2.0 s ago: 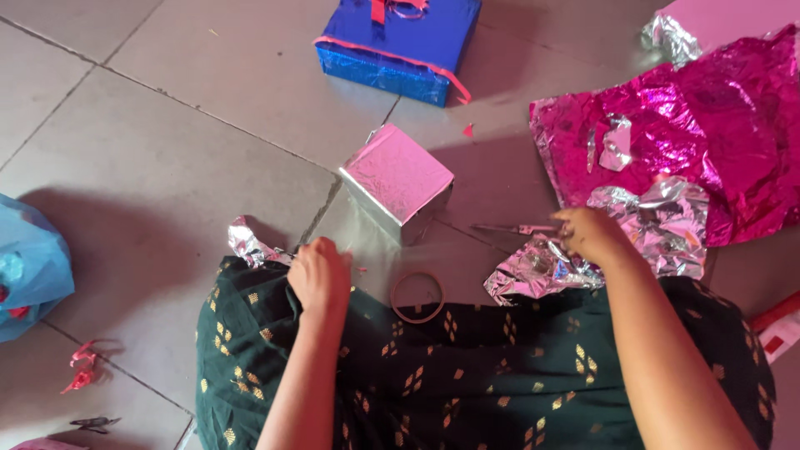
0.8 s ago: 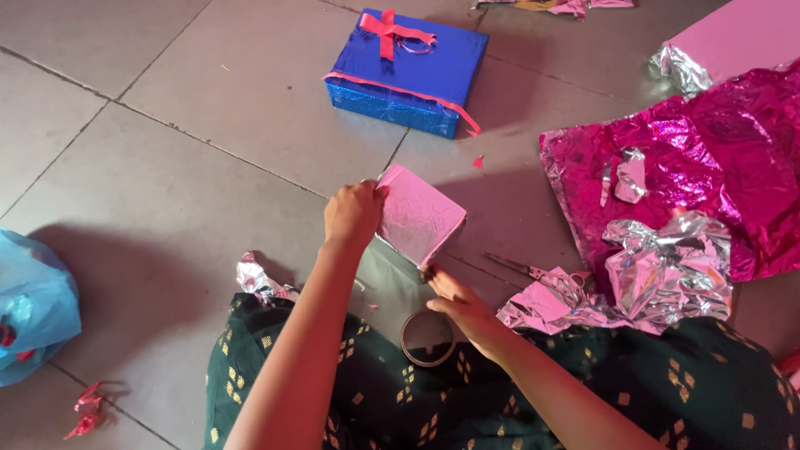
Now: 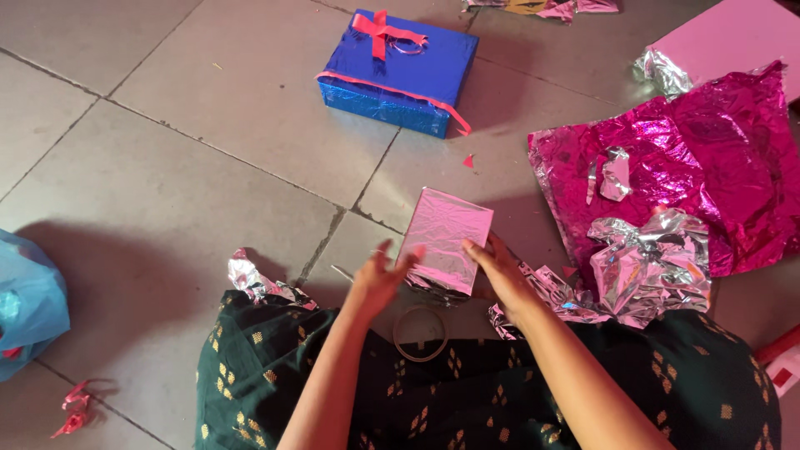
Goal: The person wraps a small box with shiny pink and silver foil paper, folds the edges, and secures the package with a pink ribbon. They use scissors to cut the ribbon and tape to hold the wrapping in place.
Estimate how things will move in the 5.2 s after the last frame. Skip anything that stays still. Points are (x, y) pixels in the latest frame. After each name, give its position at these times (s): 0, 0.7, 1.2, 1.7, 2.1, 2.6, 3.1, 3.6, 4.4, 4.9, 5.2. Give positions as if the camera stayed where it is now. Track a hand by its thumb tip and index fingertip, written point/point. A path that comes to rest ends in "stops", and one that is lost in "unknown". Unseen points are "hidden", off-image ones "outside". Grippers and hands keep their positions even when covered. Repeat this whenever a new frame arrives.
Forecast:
left hand: (418, 257)/(395, 240) (427, 294)/(401, 238) (434, 295)/(400, 220) (464, 318)/(394, 249) (443, 308)/(382, 249) (431, 298)/(413, 262) (305, 267)/(301, 247) (253, 262)/(249, 245) (91, 402)/(67, 421) (174, 346)/(152, 333) (105, 406)/(83, 414)
right hand: (467, 243)/(474, 230) (481, 271)/(484, 223) (447, 267)/(460, 218) (472, 252)/(481, 224) (455, 267)/(464, 238) (427, 289)/(428, 248) (435, 298)/(415, 284) (570, 232)/(545, 228) (565, 267)/(548, 260) (554, 272)/(537, 265) (548, 269)/(532, 263)

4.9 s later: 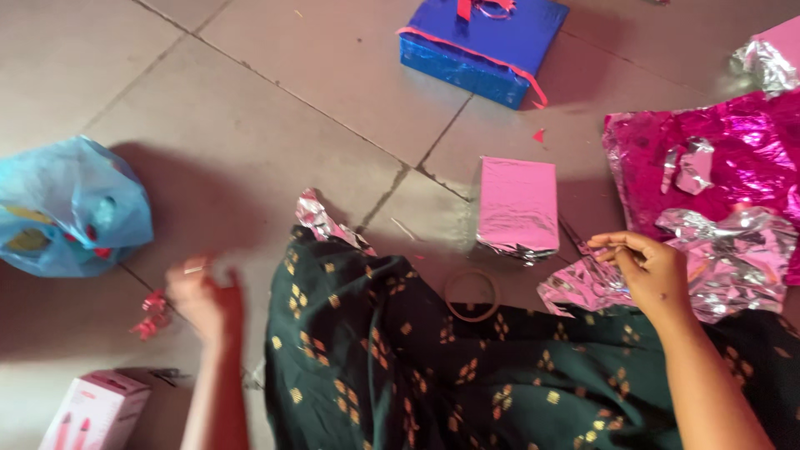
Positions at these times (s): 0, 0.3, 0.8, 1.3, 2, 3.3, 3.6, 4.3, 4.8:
thin pink ribbon: (152, 315) (152, 315) (164, 297) (496, 284) (511, 250) (575, 271) (564, 276) (609, 273) (568, 261)
left hand: (232, 271)/(215, 255) (161, 320)/(142, 324) (162, 297)/(166, 291) (502, 265)/(510, 260) (445, 247)/(448, 236) (544, 243)/(558, 244) (551, 247)/(552, 248) (592, 261)/(593, 260) (553, 236)/(552, 222)
right hand: (617, 246)/(599, 238) (609, 244)/(592, 237) (606, 242)/(591, 234) (598, 259)/(584, 226) (597, 281)/(583, 270) (585, 285)/(579, 271) (664, 269)/(682, 240) (607, 276)/(599, 256) (564, 258)/(558, 257)

